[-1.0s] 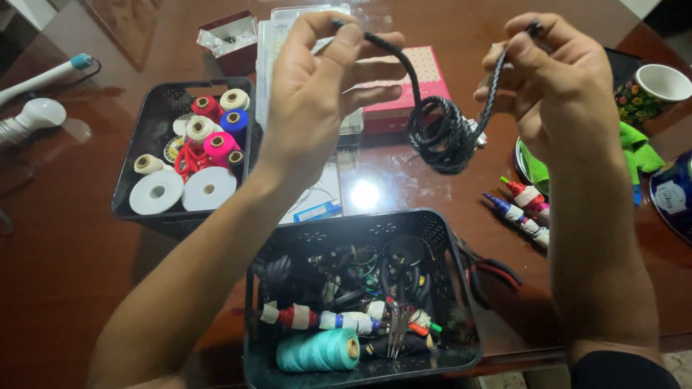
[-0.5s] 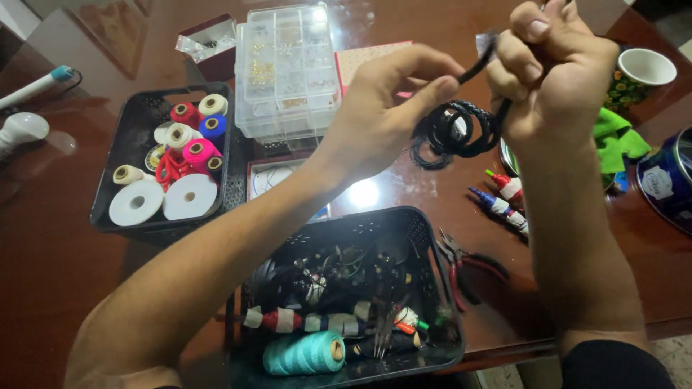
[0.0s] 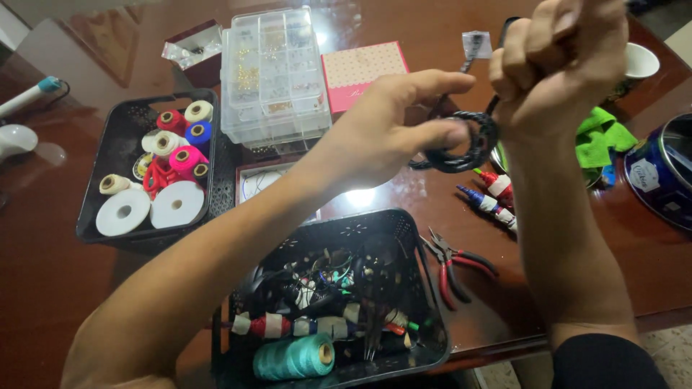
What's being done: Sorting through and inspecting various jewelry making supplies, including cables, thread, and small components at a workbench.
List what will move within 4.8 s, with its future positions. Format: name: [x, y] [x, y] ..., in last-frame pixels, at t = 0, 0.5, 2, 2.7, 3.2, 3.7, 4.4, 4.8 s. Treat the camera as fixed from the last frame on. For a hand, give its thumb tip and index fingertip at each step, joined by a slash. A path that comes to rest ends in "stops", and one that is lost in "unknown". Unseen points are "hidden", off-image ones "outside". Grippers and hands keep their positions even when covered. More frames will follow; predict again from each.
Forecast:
black braided leather cord: [463, 138] [425, 105] [414, 86] [397, 73] [402, 76] [378, 70] [385, 67] [396, 71]
left hand: [460, 122]/[474, 81] [408, 90]/[410, 17] [381, 77]/[394, 53] [345, 102]/[383, 45] [399, 130]/[398, 107] [364, 112]/[367, 94] [369, 82]/[358, 81] [390, 77]/[367, 32]
right hand: outside/[550, 49] [440, 99]/[424, 76] [444, 72]/[426, 64] [421, 63]/[423, 48] [419, 62]/[421, 51] [407, 78]/[416, 58] [435, 86]/[431, 61] [444, 96]/[450, 82]

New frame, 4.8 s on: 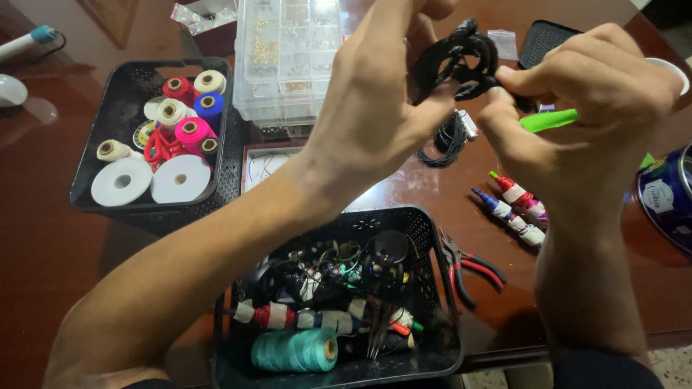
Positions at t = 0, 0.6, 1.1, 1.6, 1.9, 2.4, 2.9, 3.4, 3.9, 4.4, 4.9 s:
black braided leather cord: [458, 65] [451, 79] [440, 76] [425, 73] [438, 79] [439, 54] [443, 77] [448, 43] [466, 53] [430, 89] [370, 110]
left hand: [454, 71]/[446, 17] [458, 86]/[445, 57] [443, 100]/[439, 68] [442, 128]/[428, 100] [411, 68]/[431, 60] [412, 79]/[439, 49] [364, 101]/[435, 70] [446, 64]/[459, 42] [405, 140]/[405, 127] [259, 267]/[276, 179] [137, 298]/[250, 226]
right hand: [501, 98]/[510, 84] [481, 89]/[492, 107] [469, 85]/[489, 112] [477, 75]/[476, 71] [477, 86]/[506, 69] [461, 99]/[473, 30] [494, 67]/[484, 52] [503, 66]/[464, 49] [497, 61]/[504, 41] [476, 94]/[482, 78] unknown

